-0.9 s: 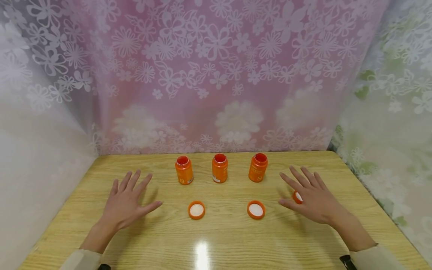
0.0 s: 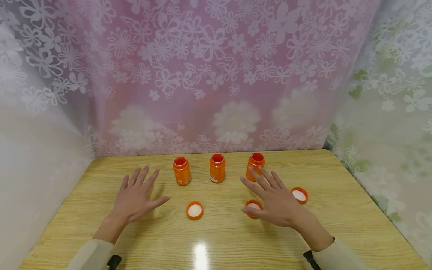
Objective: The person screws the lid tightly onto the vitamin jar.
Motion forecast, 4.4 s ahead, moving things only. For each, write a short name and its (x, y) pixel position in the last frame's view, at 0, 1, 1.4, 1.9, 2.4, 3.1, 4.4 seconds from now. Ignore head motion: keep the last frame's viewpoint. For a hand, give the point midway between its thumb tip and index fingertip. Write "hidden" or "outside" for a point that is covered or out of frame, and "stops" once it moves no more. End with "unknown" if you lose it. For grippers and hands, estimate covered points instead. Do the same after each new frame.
orange jar lid with white liner: (194, 211) (194, 211) (194, 211) (194, 211) (194, 211) (193, 212) (195, 194)
right hand: (247, 193) (204, 207) unknown

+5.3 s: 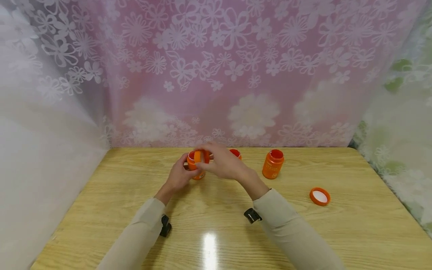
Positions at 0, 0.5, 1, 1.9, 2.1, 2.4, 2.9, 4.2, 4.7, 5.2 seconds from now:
orange jar lid with white liner: (201, 156) (200, 145) (196, 148) (194, 154) stops
right hand: (199, 158) (200, 146) (200, 152) (197, 157) (198, 158) (197, 155) (191, 157) (193, 160) (191, 158) (195, 160)

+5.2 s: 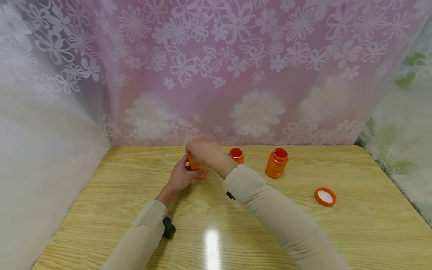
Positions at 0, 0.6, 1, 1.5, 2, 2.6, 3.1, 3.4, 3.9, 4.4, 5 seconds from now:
left hand: (206, 162) (205, 163) (207, 162) (206, 163) (206, 163) (207, 164) (205, 164) (206, 165) (204, 163) (199, 156) (222, 155)
right hand: (197, 159) (197, 159) (195, 157) (197, 158) (193, 158) (194, 160) (194, 158) (193, 158) (192, 158) (207, 142) (262, 150)

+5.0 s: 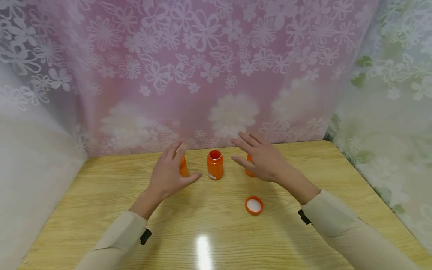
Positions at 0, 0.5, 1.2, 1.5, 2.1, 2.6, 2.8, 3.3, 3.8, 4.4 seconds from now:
orange vitamin jar: (215, 165) (215, 165) (215, 165) (219, 163) (220, 162) (220, 165) (218, 170) (213, 187) (214, 198) (210, 198)
left hand: (200, 157) (217, 161) (219, 161) (221, 161) (224, 163) (224, 164) (222, 168) (219, 186) (222, 199) (221, 200)
right hand: (237, 149) (249, 170) (252, 190) (252, 194) unknown

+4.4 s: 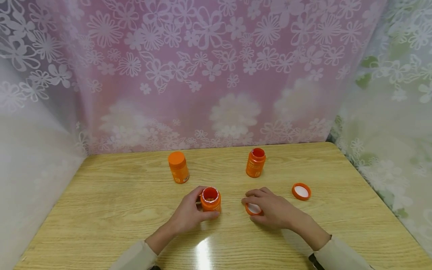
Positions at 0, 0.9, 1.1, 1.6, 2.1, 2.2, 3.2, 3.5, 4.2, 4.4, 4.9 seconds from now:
orange jar lid with white liner: (254, 208) (250, 206) (249, 204) (246, 192) (234, 184) (230, 182) (211, 182) (209, 184) (209, 189) stops
right hand: (250, 209) (250, 209) (249, 203) (243, 193) (232, 186) (228, 184) (211, 181) (213, 185) (218, 195) (218, 197) (217, 198)

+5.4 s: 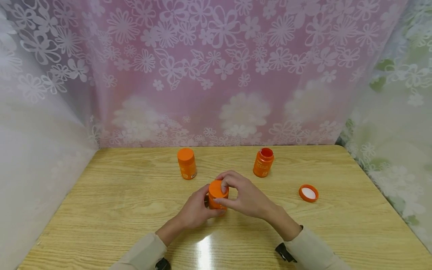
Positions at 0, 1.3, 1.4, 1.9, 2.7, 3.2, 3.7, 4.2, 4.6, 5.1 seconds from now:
right hand: (226, 196) (217, 193) (217, 191) (219, 195) (218, 197) (219, 194) (219, 195) (215, 190) (219, 196) (215, 188)

